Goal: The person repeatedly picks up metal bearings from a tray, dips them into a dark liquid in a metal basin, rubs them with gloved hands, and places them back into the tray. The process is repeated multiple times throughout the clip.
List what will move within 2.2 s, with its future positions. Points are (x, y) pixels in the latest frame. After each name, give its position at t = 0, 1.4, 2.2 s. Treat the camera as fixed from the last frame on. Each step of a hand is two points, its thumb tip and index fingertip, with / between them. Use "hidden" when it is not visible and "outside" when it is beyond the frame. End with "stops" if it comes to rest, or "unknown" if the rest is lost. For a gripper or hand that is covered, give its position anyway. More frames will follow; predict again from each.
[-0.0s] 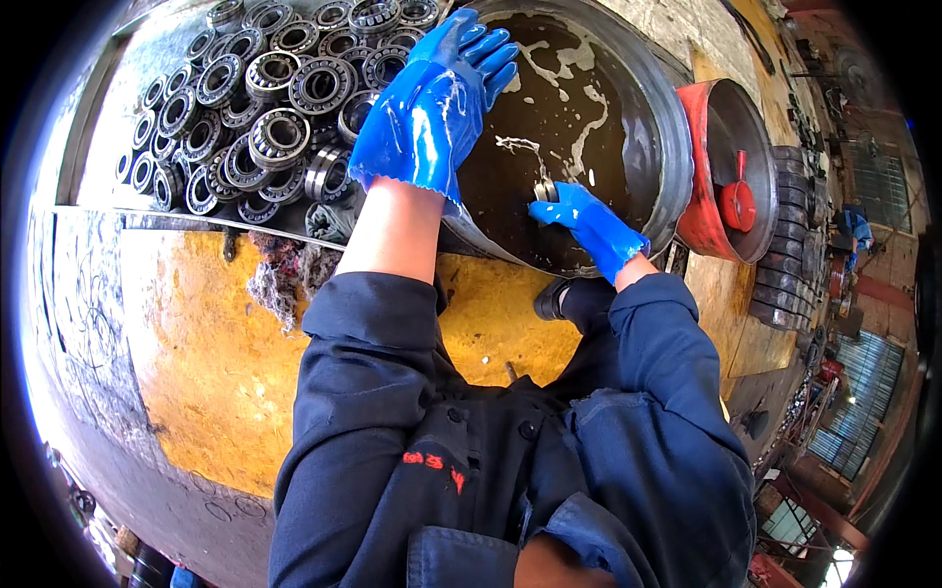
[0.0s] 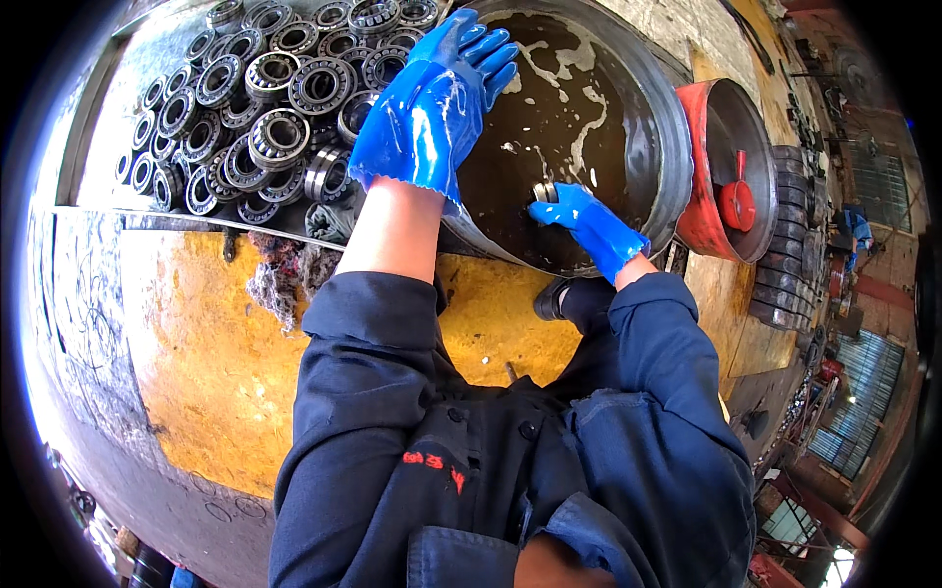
small steel bearing: (546, 194) (563, 228) (568, 217)
left hand: (462, 14)/(482, 21) (456, 9)/(493, 12) (466, 7)/(509, 11)
right hand: (533, 209)/(542, 211) (566, 230)/(563, 222) (571, 223)/(569, 219)

